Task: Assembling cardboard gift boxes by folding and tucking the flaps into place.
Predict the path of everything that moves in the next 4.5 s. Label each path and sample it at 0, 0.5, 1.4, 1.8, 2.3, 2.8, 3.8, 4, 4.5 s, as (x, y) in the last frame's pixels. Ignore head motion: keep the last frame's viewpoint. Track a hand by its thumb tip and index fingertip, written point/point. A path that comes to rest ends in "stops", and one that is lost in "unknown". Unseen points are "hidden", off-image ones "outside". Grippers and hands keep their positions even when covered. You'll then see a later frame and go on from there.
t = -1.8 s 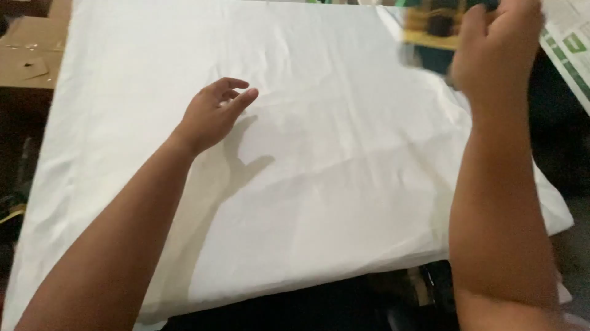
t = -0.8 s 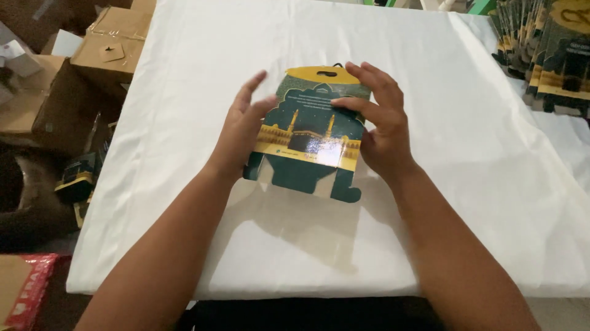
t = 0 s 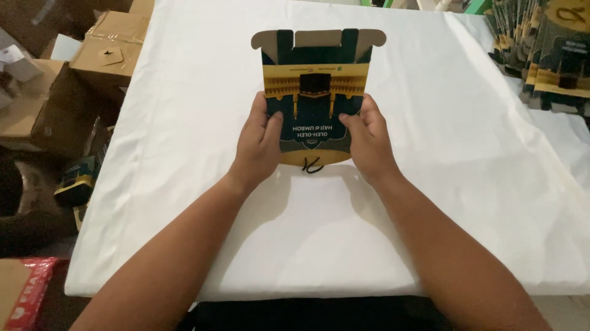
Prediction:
green and gold cardboard gift box: (314, 99) (317, 107) (323, 110) (325, 113) (332, 123) (328, 124) (320, 117) (332, 113) (330, 113)
left hand: (278, 112)/(292, 102) (314, 135)/(284, 76) (328, 154)/(286, 82) (333, 165)/(291, 78) (290, 116)/(304, 115) (299, 127)/(304, 122) (334, 178)/(327, 114) (335, 169)/(334, 123) (312, 143)/(317, 126)
right hand: (342, 113)/(331, 101) (325, 130)/(340, 77) (352, 124)/(419, 66) (352, 123)/(351, 87) (341, 136)/(349, 110) (346, 130)/(346, 118) (333, 170)/(358, 137) (332, 163)/(362, 136) (345, 150)/(353, 142)

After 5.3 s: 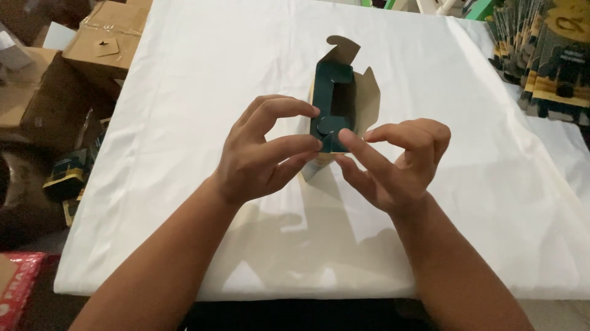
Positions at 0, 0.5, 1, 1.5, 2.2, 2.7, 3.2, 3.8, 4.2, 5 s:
green and gold cardboard gift box: (336, 110) (333, 112) (314, 104) (325, 108) (317, 108) (321, 107) (322, 106) (323, 106) (331, 111) (337, 130)
left hand: (312, 146)/(315, 146) (310, 143)/(310, 151) (285, 105)/(283, 62) (334, 158)/(312, 116) (329, 142)/(314, 127) (327, 146)/(316, 124) (315, 147)/(315, 139) (313, 145)/(312, 144) (319, 133)/(295, 119) (318, 145)/(309, 129)
right hand: (344, 152)/(345, 134) (340, 155)/(349, 145) (344, 130)/(362, 118) (348, 140)/(336, 134) (345, 144)/(350, 154) (344, 149)/(337, 133) (338, 147)/(332, 134) (335, 146)/(345, 143) (330, 178)/(327, 148) (353, 123)/(342, 125)

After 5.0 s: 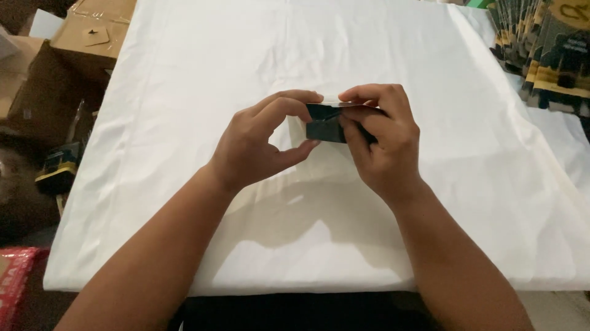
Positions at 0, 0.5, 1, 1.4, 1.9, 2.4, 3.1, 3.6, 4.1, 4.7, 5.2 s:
green and gold cardboard gift box: (334, 121) (334, 123) (334, 121) (322, 115) (318, 119) (317, 121) (305, 110) (311, 118) (320, 122) (319, 113) (319, 112)
left hand: (315, 136)/(305, 120) (315, 136)/(306, 125) (330, 155)/(322, 113) (296, 112)/(316, 85) (300, 115)/(314, 126) (330, 141)/(316, 114) (322, 128)/(303, 117) (323, 138)/(313, 128) (328, 143)/(322, 131) (328, 140)/(331, 139) (330, 139)/(326, 126)
right hand: (351, 113)/(340, 115) (341, 127)/(342, 135) (339, 126)/(339, 134) (351, 123)/(336, 92) (343, 117)/(349, 113) (331, 125)/(344, 113) (334, 121)/(330, 109) (349, 131)/(335, 102) (344, 122)/(349, 116) (343, 123)/(353, 125) (342, 123)/(353, 127)

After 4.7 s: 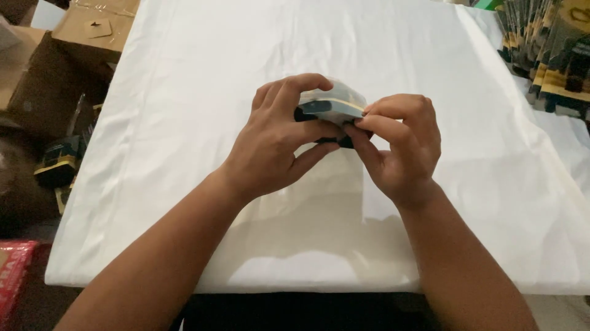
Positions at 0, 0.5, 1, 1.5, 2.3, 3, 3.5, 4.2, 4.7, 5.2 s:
green and gold cardboard gift box: (330, 110) (329, 109) (324, 117) (315, 106) (336, 96) (337, 120) (340, 123) (352, 131) (337, 114) (331, 117)
left hand: (338, 138)/(340, 137) (340, 137)/(336, 124) (337, 136)/(336, 117) (326, 131)/(318, 128) (316, 114)/(309, 89) (315, 118)/(299, 108) (345, 179)/(322, 129) (353, 191)/(343, 151) (335, 170)/(322, 121) (346, 175)/(333, 146)
right hand: (354, 121)/(364, 123) (353, 122)/(364, 126) (350, 124)/(366, 129) (341, 125)/(346, 124) (350, 112)/(374, 88) (313, 170)/(348, 126) (350, 150)/(373, 80) (389, 111)/(381, 101) (357, 134)/(357, 85) (345, 136)/(360, 115)

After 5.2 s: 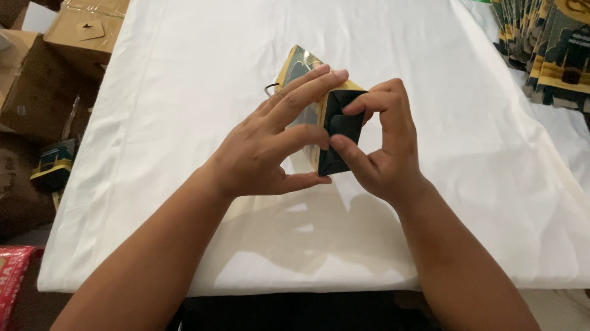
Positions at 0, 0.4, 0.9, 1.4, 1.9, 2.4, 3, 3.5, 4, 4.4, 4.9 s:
green and gold cardboard gift box: (323, 115) (329, 115) (330, 116) (322, 113) (319, 111) (309, 102) (322, 92) (319, 110) (320, 112) (312, 102) (312, 48)
left hand: (339, 174)/(325, 145) (338, 176)/(318, 144) (336, 179)/(317, 147) (341, 175)/(320, 146) (349, 165)/(325, 142) (341, 148)/(317, 118) (308, 108)/(301, 77) (297, 135)/(293, 102) (293, 136)/(289, 101) (299, 120)/(298, 82) (307, 112)/(288, 90)
right hand: (337, 134)/(351, 112) (357, 111)/(376, 107) (352, 113)/(367, 107) (362, 110)/(356, 111) (356, 108)/(349, 110) (310, 151)/(354, 73) (335, 112)/(364, 71) (347, 128)/(360, 102) (352, 133)/(365, 109) (324, 141)/(331, 109) (331, 110)/(357, 64)

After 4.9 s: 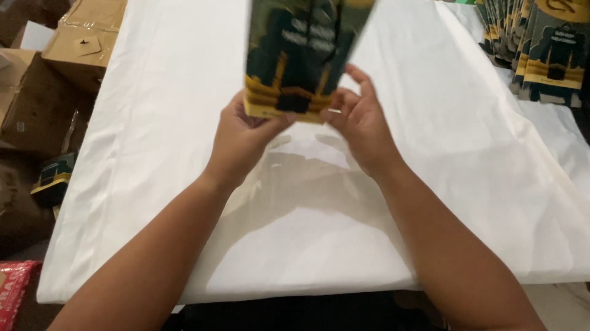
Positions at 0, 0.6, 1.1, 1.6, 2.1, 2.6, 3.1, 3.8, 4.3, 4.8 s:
green and gold cardboard gift box: (300, 55) (294, 102) (314, 121) (313, 119) (310, 120) (308, 124) (312, 124) (308, 126) (308, 126) (321, 108)
left hand: (297, 117)/(278, 96) (317, 154)/(274, 83) (315, 163)/(297, 96) (312, 164)/(291, 95) (310, 162)/(288, 92) (314, 165)/(273, 76) (297, 128)/(303, 108) (290, 131)/(282, 117) (292, 129)/(284, 115) (317, 151)/(301, 92)
right hand: (322, 114)/(345, 68) (300, 189)/(316, 85) (339, 156)/(325, 142) (521, 80)/(426, 26) (349, 58)/(333, 86) (349, 108)/(346, 108) (342, 126)/(334, 114) (344, 125)/(351, 109) (342, 124)/(355, 111) (310, 167)/(352, 82)

